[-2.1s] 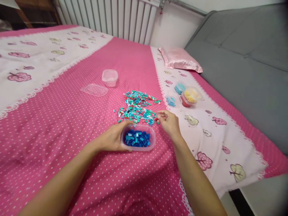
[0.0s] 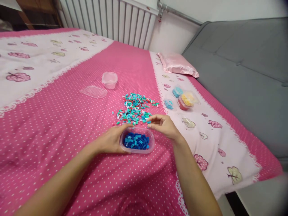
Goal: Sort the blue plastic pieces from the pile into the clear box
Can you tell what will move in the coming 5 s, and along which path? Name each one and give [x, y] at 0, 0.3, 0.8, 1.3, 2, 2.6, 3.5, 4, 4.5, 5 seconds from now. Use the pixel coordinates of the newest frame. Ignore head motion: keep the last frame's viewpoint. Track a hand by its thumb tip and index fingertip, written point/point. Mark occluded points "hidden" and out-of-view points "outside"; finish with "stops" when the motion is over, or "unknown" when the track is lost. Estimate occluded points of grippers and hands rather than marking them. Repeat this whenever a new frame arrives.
right hand: [147, 126]/[147, 122] [145, 127]/[144, 125] [162, 121]/[157, 116] [163, 123]/[154, 122] [162, 122]/[154, 122] [154, 121]/[151, 121] [156, 121]/[152, 122] [152, 119]/[148, 117] [147, 118]/[145, 118] [156, 111]/[157, 109]

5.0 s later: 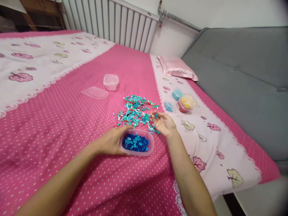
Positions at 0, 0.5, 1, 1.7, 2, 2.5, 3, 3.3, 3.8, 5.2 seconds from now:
right hand: [156, 113]/[158, 111] [146, 121]/[144, 125] [149, 120]/[146, 119] [143, 122]/[143, 121] [143, 122]/[143, 121] [146, 119]/[146, 120] [158, 112]/[157, 110] [147, 117]/[146, 116] [145, 118]/[145, 118] [152, 111]/[151, 113]

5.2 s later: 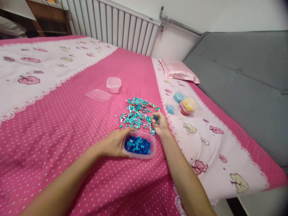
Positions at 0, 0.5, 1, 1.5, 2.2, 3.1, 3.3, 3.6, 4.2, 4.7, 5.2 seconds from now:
clear oval plastic box: [139, 145] [139, 144] [139, 144] [142, 140] stops
left hand: [136, 156]/[138, 134] [136, 156]/[138, 134] [136, 156]/[138, 133] [139, 151]/[139, 129] [136, 152]/[137, 124] [132, 132]/[126, 116] [136, 130]/[130, 114] [140, 128]/[138, 116] [131, 121]/[135, 120] [123, 122]/[125, 118] [137, 130]/[139, 120]
right hand: [154, 114]/[154, 116] [141, 126]/[142, 126] [159, 110]/[160, 110] [164, 113]/[161, 112] [161, 115]/[151, 121] [147, 134]/[153, 116] [142, 129]/[148, 112] [139, 126]/[140, 114] [149, 123]/[145, 120] [156, 122]/[151, 117] [141, 124]/[137, 117]

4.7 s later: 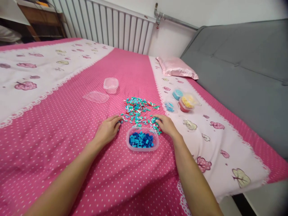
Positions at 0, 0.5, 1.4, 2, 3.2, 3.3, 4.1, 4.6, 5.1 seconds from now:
handful of blue plastic pieces: hidden hidden hidden hidden hidden [117, 122] [117, 122] [124, 133] [104, 127]
left hand: [121, 123]/[124, 118] [136, 130]/[138, 120] [124, 128]/[126, 121] [113, 117]/[114, 116] [121, 124]/[122, 123] [122, 122]/[122, 122] [117, 120]/[120, 119] [125, 126]/[128, 131] [111, 118]/[108, 121]
right hand: [155, 120]/[150, 116] [140, 124]/[136, 117] [148, 119]/[144, 116] [141, 123]/[140, 121] [147, 116]/[148, 112] [150, 113]/[151, 111] [147, 115]/[149, 114] [129, 128]/[127, 128] [158, 119]/[156, 116]

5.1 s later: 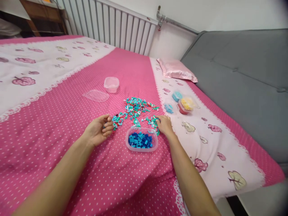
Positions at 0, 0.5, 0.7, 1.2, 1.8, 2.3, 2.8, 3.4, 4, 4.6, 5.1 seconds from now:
handful of blue plastic pieces: [104, 127] [103, 127] [103, 127] [103, 127] [103, 126] [103, 126] [104, 125] [111, 122] [131, 130] hidden hidden
handful of blue plastic pieces: hidden hidden hidden hidden hidden hidden [157, 120] [169, 118] hidden hidden hidden
left hand: [110, 117]/[108, 120] [110, 118]/[108, 120] [109, 118]/[107, 121] [110, 118]/[107, 120] [110, 118]/[107, 120] [110, 118]/[106, 120] [109, 118]/[108, 120] [109, 115]/[116, 115] [123, 114]/[140, 118] [107, 110]/[107, 112] [121, 132]/[127, 127]
right hand: [157, 120]/[155, 117] [160, 122]/[157, 120] [160, 119]/[158, 118] [163, 115]/[163, 115] [156, 120]/[155, 119] [155, 123]/[153, 121] [155, 121]/[154, 120] [174, 113]/[172, 111] [158, 110]/[142, 123] [150, 116]/[144, 123] [148, 117]/[144, 123]

